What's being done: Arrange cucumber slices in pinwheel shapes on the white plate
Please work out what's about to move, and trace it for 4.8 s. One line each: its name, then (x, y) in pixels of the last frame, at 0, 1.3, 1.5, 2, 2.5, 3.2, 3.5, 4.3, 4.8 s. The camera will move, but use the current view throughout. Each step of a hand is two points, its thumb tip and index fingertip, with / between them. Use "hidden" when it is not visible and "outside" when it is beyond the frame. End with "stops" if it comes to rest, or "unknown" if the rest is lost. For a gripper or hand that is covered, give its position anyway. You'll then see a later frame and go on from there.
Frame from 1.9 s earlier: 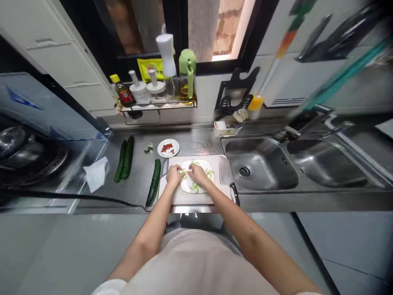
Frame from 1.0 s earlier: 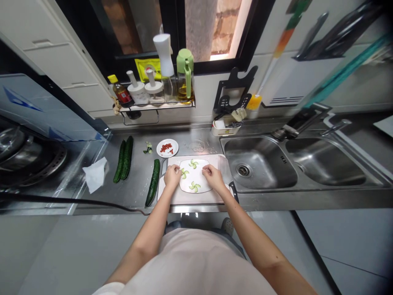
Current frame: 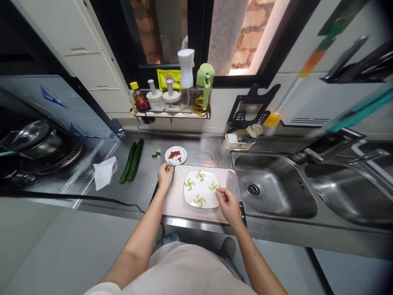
small red chili piece: hidden hidden hidden hidden (180, 160) (201, 173) (202, 174) (196, 172) (199, 173)
left hand: (171, 167)/(171, 165) (175, 158)/(177, 157) (174, 159)/(176, 160) (171, 162)/(173, 163) (182, 160)/(181, 161) (199, 175)/(200, 177) (200, 176)/(201, 178) (195, 172)/(194, 171) (199, 174)/(198, 173)
right hand: (218, 192)/(216, 192) (218, 190)/(216, 190) (216, 189)/(214, 189) (216, 189)/(214, 190) (213, 183)/(212, 184) (204, 177)/(203, 177) (204, 178)/(204, 179) (203, 173)/(203, 176) (202, 174)/(202, 176)

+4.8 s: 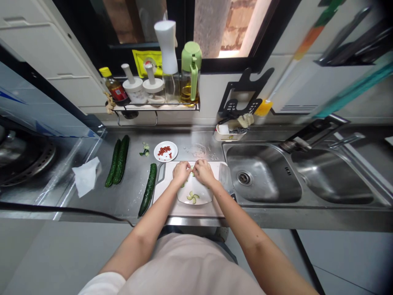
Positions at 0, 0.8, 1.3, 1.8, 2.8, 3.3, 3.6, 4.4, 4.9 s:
left hand: (191, 169)/(190, 168) (191, 169)/(190, 168) (190, 169)/(190, 168) (190, 169)/(190, 168) (190, 169)/(189, 168) (189, 167)/(188, 166) (173, 156)/(173, 156) (162, 150)/(163, 150) (165, 152)/(166, 153)
right hand: (194, 170)/(194, 171) (194, 169)/(194, 171) (195, 169)/(194, 170) (194, 170)/(194, 171) (195, 170)/(194, 171) (196, 169)/(195, 171) (201, 176)/(199, 178) (207, 182)/(205, 184) (208, 183)/(206, 184)

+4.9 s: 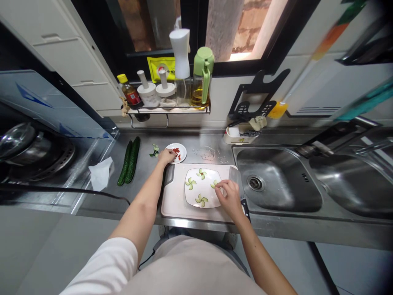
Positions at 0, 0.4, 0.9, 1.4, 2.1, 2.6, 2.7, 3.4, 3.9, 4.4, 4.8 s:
small red chili piece: hidden hidden hidden hidden (176, 156) (199, 168) (201, 170) (207, 176) (207, 175) (212, 184) (216, 184)
left hand: (174, 154)/(175, 155) (174, 156)/(176, 155) (173, 156)/(174, 155) (173, 155)/(174, 155) (175, 154)/(177, 155) (196, 168)/(198, 168) (199, 170)/(200, 171) (204, 176)/(204, 177) (204, 177)/(206, 175) (209, 183)/(210, 183) (212, 183)/(213, 183)
right hand: (218, 187)/(215, 188) (217, 187)/(216, 188) (217, 187)/(215, 189) (217, 188)/(215, 190) (217, 187)/(215, 189) (215, 176)/(214, 177) (214, 175)/(213, 176) (210, 177)/(209, 178) (212, 178)/(211, 180) (219, 183)/(219, 185) (219, 185)/(218, 186)

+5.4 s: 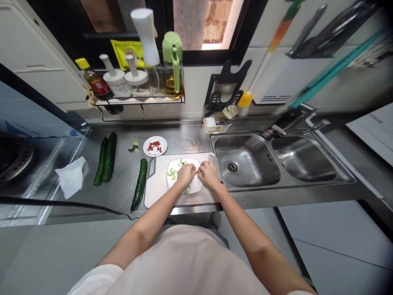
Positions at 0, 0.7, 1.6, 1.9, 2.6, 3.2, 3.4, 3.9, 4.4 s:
small red chili piece: hidden hidden hidden hidden hidden hidden hidden (156, 149) (177, 171)
left hand: (194, 170)/(195, 170) (193, 171)/(194, 170) (196, 171)/(195, 171) (190, 169)/(190, 169) (154, 155)/(154, 153) (153, 147)/(154, 145) (153, 147)/(154, 146) (155, 149)/(156, 149) (176, 171)/(177, 171)
right hand: (199, 171)/(199, 173) (199, 170)/(199, 170) (199, 171)/(198, 170) (200, 168)/(199, 167) (201, 177)/(199, 177) (204, 179)/(202, 178) (205, 179)/(203, 178) (202, 179)/(201, 178) (195, 178)/(193, 179)

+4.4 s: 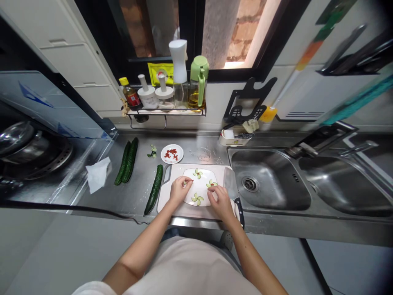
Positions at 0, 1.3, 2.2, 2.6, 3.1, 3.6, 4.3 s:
small red chili piece: (192, 181) (199, 194) (190, 192) (196, 197) stops
left hand: (190, 181)/(192, 182) (198, 193)/(197, 194) (188, 192)/(189, 190) (193, 195)/(193, 194) stops
right hand: (209, 192)/(208, 192) (201, 192)/(201, 195) (201, 194)/(201, 197) stops

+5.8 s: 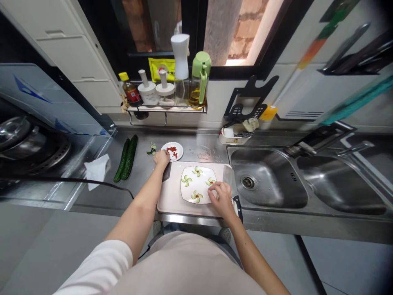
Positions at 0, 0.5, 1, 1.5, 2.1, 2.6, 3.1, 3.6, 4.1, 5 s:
small red chili piece: hidden hidden (169, 153) (183, 163) (190, 169) (183, 171) (184, 178) stops
left hand: (168, 154)/(167, 154) (168, 153)/(168, 154) (172, 152)/(171, 154) (184, 163)/(183, 165) (188, 170)/(187, 173) (182, 171)/(183, 170) (182, 177)/(183, 177) stops
right hand: (210, 190)/(208, 191) (212, 191)/(210, 192) (209, 188)/(208, 189) (200, 174)/(197, 175) (191, 172)/(191, 172) (191, 175)/(190, 176) (188, 178)/(188, 180) stops

